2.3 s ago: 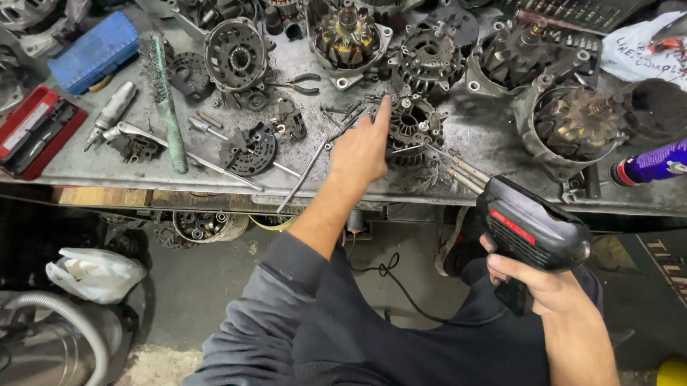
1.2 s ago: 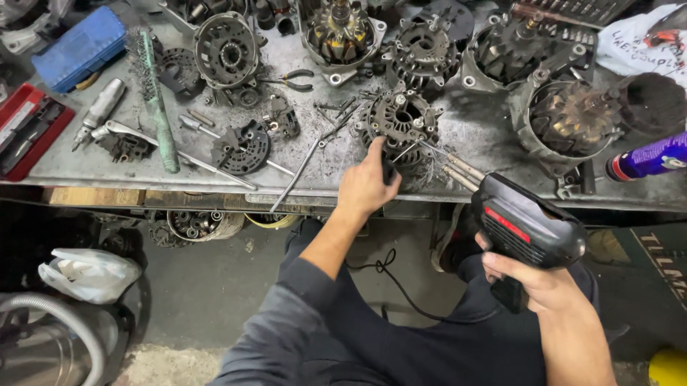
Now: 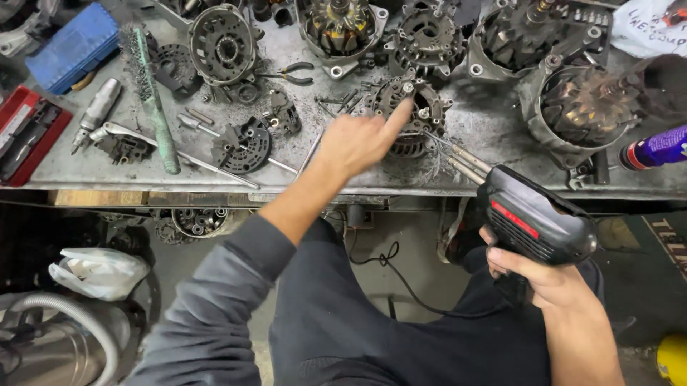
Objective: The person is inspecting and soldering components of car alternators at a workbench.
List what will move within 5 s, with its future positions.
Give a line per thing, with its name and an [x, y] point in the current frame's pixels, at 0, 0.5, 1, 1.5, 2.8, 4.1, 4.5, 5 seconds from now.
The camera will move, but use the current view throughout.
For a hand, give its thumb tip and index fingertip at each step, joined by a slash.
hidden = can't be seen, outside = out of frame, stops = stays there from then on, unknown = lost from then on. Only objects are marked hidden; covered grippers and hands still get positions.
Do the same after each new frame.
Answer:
black soldering gun: [531, 218] [532, 218] [534, 219] [531, 218] [494, 174] [444, 151] stops
black-handled screwdriver: [399, 135] [390, 158] [394, 156] [382, 137] [337, 208] [391, 134] [430, 136] [200, 158]
left hand: [383, 130]/[403, 105] [392, 164]/[377, 132] [390, 164]/[371, 116] [359, 143]/[360, 94] [340, 224]/[324, 196] [408, 146]/[398, 123] [450, 142]/[438, 128] [227, 156]/[210, 183]
right hand: [496, 260]/[495, 222] [496, 261]/[493, 224] [499, 260]/[494, 225] [496, 259]/[492, 224] [484, 216]/[516, 153] [485, 199]/[461, 192] unknown

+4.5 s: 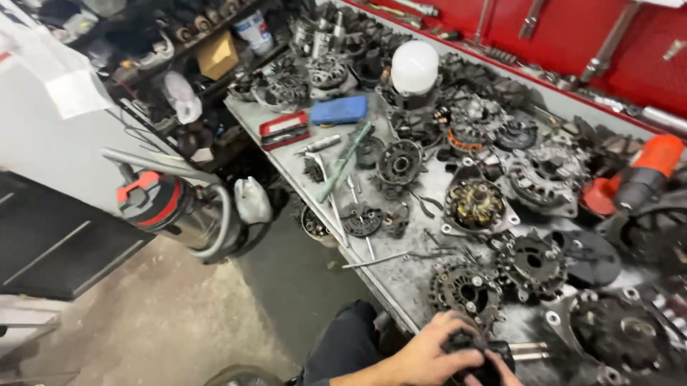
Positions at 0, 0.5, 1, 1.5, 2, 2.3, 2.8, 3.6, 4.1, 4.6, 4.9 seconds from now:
black soldering gun: [502, 359] [502, 359] [502, 359] [502, 359] [502, 359] [518, 372] [512, 383] hidden hidden outside outside
black-handled screwdriver: [464, 343] [336, 206] [346, 225] outside [397, 357] [427, 305] [436, 292] [459, 277] [433, 298] stops
left hand: [473, 363]/[476, 344] [350, 218]/[328, 223] [353, 228]/[340, 234] outside [385, 369]/[400, 361] [398, 316]/[406, 310] [420, 306]/[428, 286] [467, 295]/[452, 291] [443, 308]/[431, 312] [433, 311]/[437, 298] [431, 310]/[438, 290]

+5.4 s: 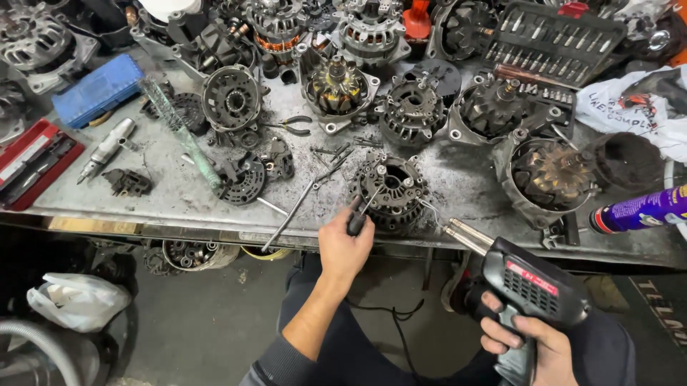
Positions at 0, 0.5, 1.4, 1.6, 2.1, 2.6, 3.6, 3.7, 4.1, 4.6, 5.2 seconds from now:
black soldering gun: [528, 287] [524, 303] [528, 305] [531, 303] [534, 305] [533, 305] [528, 300] [527, 300] [526, 298] [520, 302] [522, 304]
black-handled screwdriver: [361, 216] [358, 211] [396, 235] [399, 235] [401, 234] [400, 237] [394, 220] [393, 220] [384, 220] [383, 233] [383, 237]
alternator housing with rectifier: [390, 191] [390, 191] [390, 191] [390, 191] [390, 191] [390, 191] [395, 201] [394, 202] [393, 202] [384, 208] [384, 209]
left hand: [366, 222]/[359, 204] [364, 220]/[355, 213] [400, 244]/[387, 242] [404, 244]/[392, 245] [404, 246]/[393, 245] [407, 244]/[392, 242] [370, 235]/[365, 170] [369, 233]/[366, 171] [355, 221]/[364, 177] [371, 249]/[356, 188] [383, 254]/[365, 205]
right hand: [520, 327]/[494, 294] [495, 343]/[486, 300] [500, 346]/[491, 291] [502, 345]/[492, 290] [504, 348]/[494, 292] [504, 345]/[488, 305] [501, 339]/[484, 293] [501, 340]/[484, 291] [502, 343]/[487, 286] [496, 348]/[484, 290] [498, 350]/[487, 288]

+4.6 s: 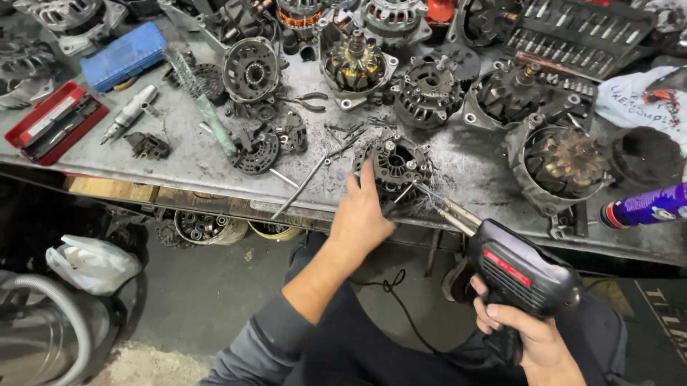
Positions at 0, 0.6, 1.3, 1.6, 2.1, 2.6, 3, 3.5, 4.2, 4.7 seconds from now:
black-handled screwdriver: [391, 205] [390, 211] [364, 197] [368, 187] [381, 180] [387, 175] [404, 174] hidden hidden [412, 185]
left hand: [378, 219]/[367, 159] [389, 229]/[374, 179] [366, 209]/[359, 189] [366, 196]/[367, 180] [371, 188]/[377, 175] [372, 181]/[380, 170] [386, 161]/[386, 156] [428, 157]/[421, 162] [401, 157]/[401, 158] [399, 157]/[399, 154]

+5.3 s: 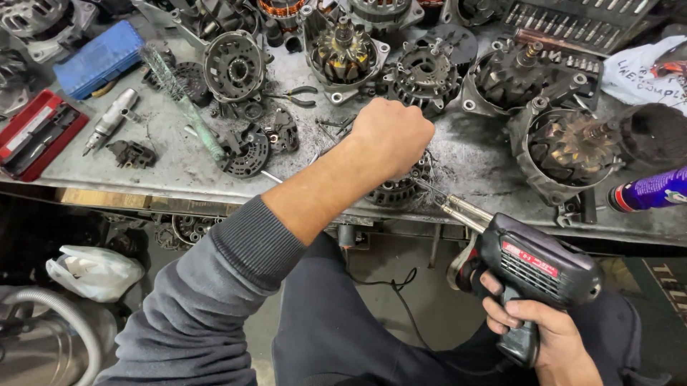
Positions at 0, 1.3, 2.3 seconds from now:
black-handled screwdriver: [413, 178] hidden [400, 165]
left hand: [402, 144]/[399, 144] [431, 154]/[425, 157] [383, 163]/[374, 144]
right hand: [513, 313]/[495, 263] [507, 305]/[491, 261] [508, 307]/[491, 250]

